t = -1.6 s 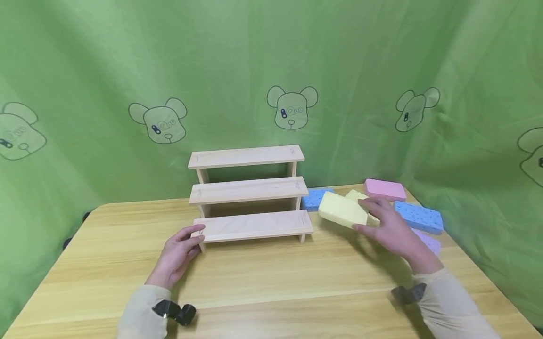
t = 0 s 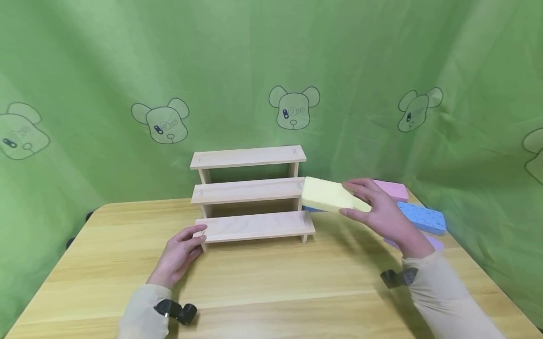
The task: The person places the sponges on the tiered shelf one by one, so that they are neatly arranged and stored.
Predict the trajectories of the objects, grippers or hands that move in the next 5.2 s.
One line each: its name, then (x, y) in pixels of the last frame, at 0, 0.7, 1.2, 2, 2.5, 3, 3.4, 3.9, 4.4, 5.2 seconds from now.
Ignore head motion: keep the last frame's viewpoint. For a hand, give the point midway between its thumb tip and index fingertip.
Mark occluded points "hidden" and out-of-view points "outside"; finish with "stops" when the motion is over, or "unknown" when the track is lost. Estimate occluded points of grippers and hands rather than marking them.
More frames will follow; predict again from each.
yellow sponge: (329, 197) (317, 192) (306, 190) (292, 185) (281, 182) (273, 179) (268, 178) (261, 174) (252, 169) (243, 160)

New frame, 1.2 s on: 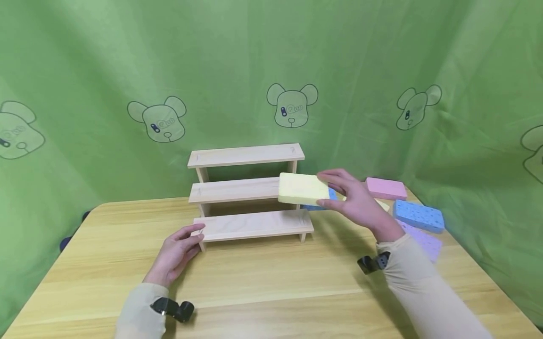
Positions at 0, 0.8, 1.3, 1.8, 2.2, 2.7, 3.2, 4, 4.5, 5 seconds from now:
yellow sponge: (304, 188) (290, 183) (279, 180) (271, 178) (266, 177) (259, 173) (249, 168) (240, 159) (240, 158) (237, 154)
right hand: (330, 187) (316, 182) (305, 178) (298, 175) (292, 174) (285, 170) (277, 163) (267, 156) (265, 154) (263, 151)

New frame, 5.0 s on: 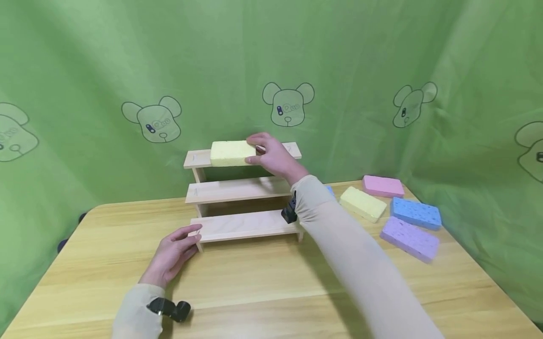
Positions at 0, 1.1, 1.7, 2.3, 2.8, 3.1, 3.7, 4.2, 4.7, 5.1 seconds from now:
right hand: (259, 150) (253, 149) (258, 147) (271, 152) (294, 160) (305, 164) (321, 170) (331, 177) (337, 181) (340, 184)

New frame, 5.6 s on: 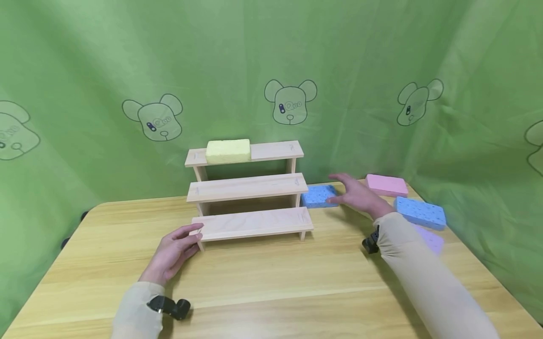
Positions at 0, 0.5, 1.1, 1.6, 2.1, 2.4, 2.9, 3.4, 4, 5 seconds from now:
blue sponge: (320, 196) (320, 196) (320, 196) (320, 195) (325, 194) (329, 193) (330, 191) (334, 187) (336, 180) (339, 170)
right hand: (340, 188) (339, 190) (338, 193) (338, 194) (340, 194) (343, 191) (347, 189) (351, 186) (355, 181) (360, 170)

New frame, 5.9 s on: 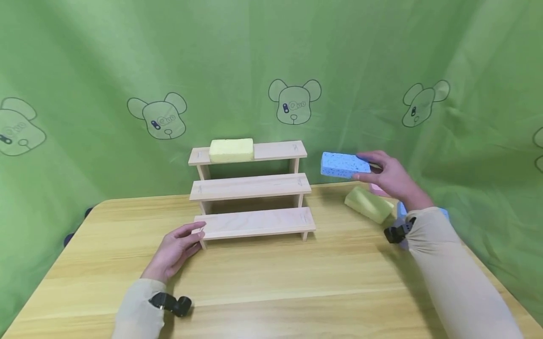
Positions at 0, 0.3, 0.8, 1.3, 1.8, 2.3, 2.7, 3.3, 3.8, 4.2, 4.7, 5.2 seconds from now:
blue sponge: (345, 165) (345, 163) (345, 159) (341, 155) (337, 153) (325, 147) (316, 146) (302, 145) (292, 144) (287, 144) (283, 145) (282, 146)
right hand: (368, 167) (368, 165) (369, 162) (363, 157) (359, 155) (347, 149) (338, 146) (325, 143) (314, 143) (307, 142) (304, 143) (304, 145)

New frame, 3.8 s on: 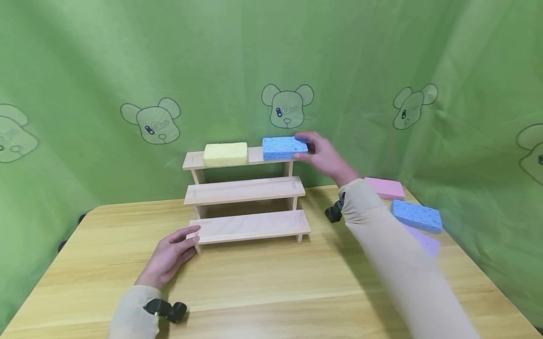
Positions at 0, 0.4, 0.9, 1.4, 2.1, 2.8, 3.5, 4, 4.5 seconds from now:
right hand: (307, 146) (301, 145) (298, 146) (297, 148) (316, 139) (333, 151) (348, 165) (364, 177) (378, 197)

